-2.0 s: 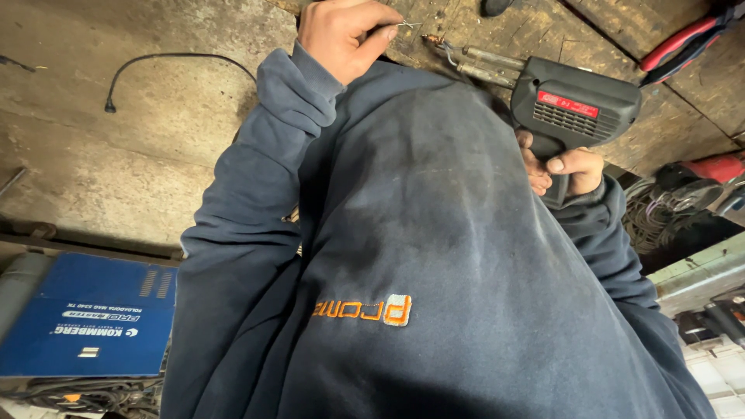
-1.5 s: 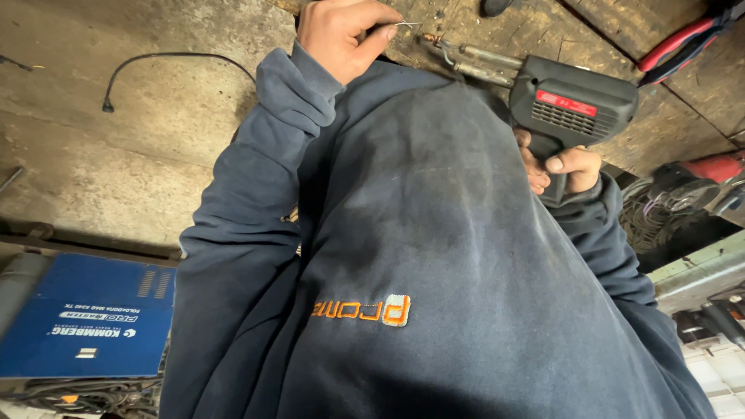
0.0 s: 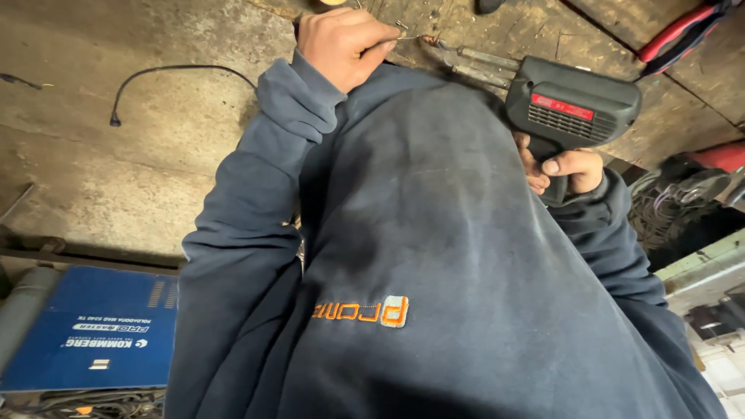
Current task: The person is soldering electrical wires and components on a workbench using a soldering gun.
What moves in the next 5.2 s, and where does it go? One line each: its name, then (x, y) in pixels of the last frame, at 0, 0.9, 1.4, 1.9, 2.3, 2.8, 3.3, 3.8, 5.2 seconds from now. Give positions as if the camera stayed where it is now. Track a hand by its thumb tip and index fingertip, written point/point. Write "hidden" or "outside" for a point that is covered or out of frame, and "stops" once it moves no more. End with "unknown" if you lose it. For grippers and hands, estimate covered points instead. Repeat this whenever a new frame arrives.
black soldering gun with red label: (566, 106) (561, 103) (560, 103) (562, 103) (572, 111) (586, 118) (593, 120) (590, 121) (563, 130)
short piece of solder wire: (403, 38) (402, 40) (404, 40) (403, 42) (400, 39) (393, 27) (367, 28) (356, 21) (363, 22)
left hand: (393, 41)/(393, 33) (387, 44)/(389, 36) (390, 43)/(392, 37) (391, 45)/(391, 37) (384, 42)/(388, 33) (377, 31)/(381, 19) (354, 32)/(358, 19) (343, 28)/(347, 9) (353, 17)/outside
right hand: (556, 169)/(525, 139) (553, 167)/(521, 140) (551, 166)/(522, 140) (554, 166)/(521, 140) (563, 176)/(527, 147) (564, 180)/(534, 148) (565, 179)/(538, 148) (564, 180)/(537, 149) (531, 184)/(513, 150)

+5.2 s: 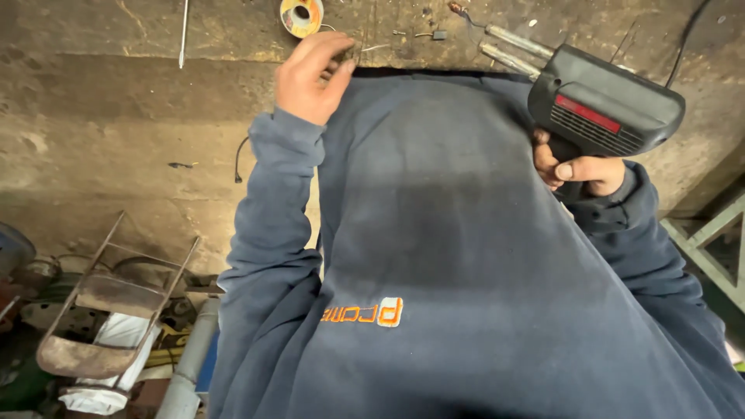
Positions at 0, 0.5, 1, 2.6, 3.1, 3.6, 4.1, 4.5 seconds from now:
black soldering gun with red label: (594, 108) (597, 89) (598, 84) (586, 79) (582, 80) (585, 82) (581, 86) (580, 88)
flat screwdriver with long steel shaft: (185, 21) hidden hidden hidden (122, 140) (290, 95) (337, 99) (342, 92)
right hand: (566, 174)/(542, 140) (572, 157)/(546, 124) (574, 155)/(548, 124) (569, 150)/(541, 123) (566, 151)/(538, 122) (566, 153)/(537, 124) stops

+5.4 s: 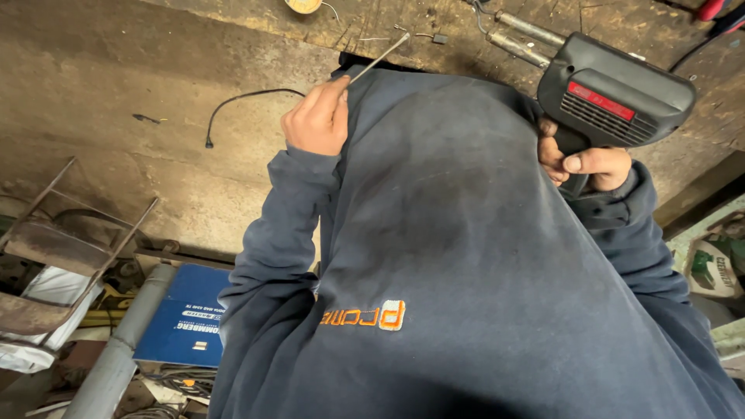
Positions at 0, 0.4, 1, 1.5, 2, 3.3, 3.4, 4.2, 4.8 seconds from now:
black soldering gun with red label: (605, 98) (604, 98) (605, 98) (603, 97) (604, 96) (592, 116) (589, 116) (586, 105) (585, 100)
short piece of solder wire: (374, 38) (374, 38) (374, 38) (374, 38) (374, 38) (374, 38) (374, 38) outside (442, 5)
flat screwdriver with long steel shaft: (367, 69) (366, 69) (368, 66) (365, 67) (366, 67) outside outside stops
right hand: (578, 164)/(551, 133) (576, 165)/(549, 133) (579, 165)/(550, 134) (577, 164)/(550, 133) (578, 164)/(549, 132) (569, 178)/(544, 144) (566, 178)/(543, 144) (564, 169)/(537, 138) (564, 167)/(538, 138)

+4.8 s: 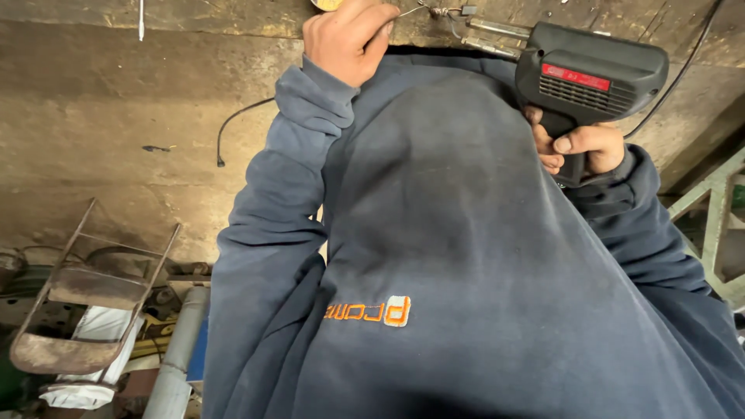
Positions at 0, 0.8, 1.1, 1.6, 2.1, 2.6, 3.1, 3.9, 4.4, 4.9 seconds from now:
short piece of solder wire: (411, 10) (410, 17) (411, 17) (406, 18) (401, 19) (406, 20) (403, 18) (399, 18) (383, 19) (394, 17)
left hand: (390, 23)/(393, 12) (389, 27)/(393, 16) (390, 26)/(393, 15) (391, 26)/(394, 15) (391, 26)/(392, 15) (390, 26)/(393, 17) (392, 24)/(394, 15) (389, 25)/(391, 16) (366, 28)/(370, 15) (385, 24)/(389, 14)

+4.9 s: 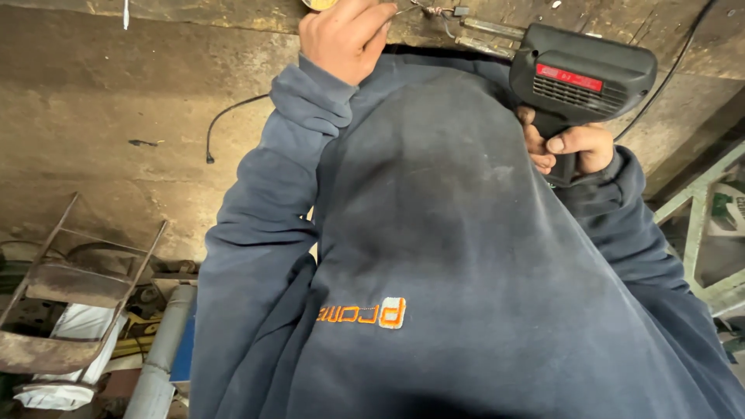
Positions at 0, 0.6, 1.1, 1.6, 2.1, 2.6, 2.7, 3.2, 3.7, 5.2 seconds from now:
black soldering gun with red label: (575, 76) (576, 77) (579, 79) (574, 77) (573, 76) (576, 78) (577, 80) (601, 99) (610, 77) (646, 49)
short piece of solder wire: (406, 9) (409, 14) (408, 11) (408, 10) (407, 12) (372, 16) hidden hidden hidden hidden
left hand: (388, 20)/(392, 10) (391, 25)/(395, 11) (390, 23)/(395, 11) (389, 22)/(394, 9) (391, 20)/(395, 9) (359, 23)/(361, 12) (339, 25)/(340, 11) (321, 63)/(325, 49) (395, 52)/(381, 40) (382, 45)/(358, 42)
right hand: (562, 146)/(529, 119) (564, 149)/(531, 122) (564, 150)/(533, 121) (560, 147)/(529, 120) (561, 148)/(530, 122) (563, 151)/(531, 123) (563, 151)/(531, 121) (572, 167)/(542, 132) (583, 154)/(557, 117) (599, 145)/(586, 116)

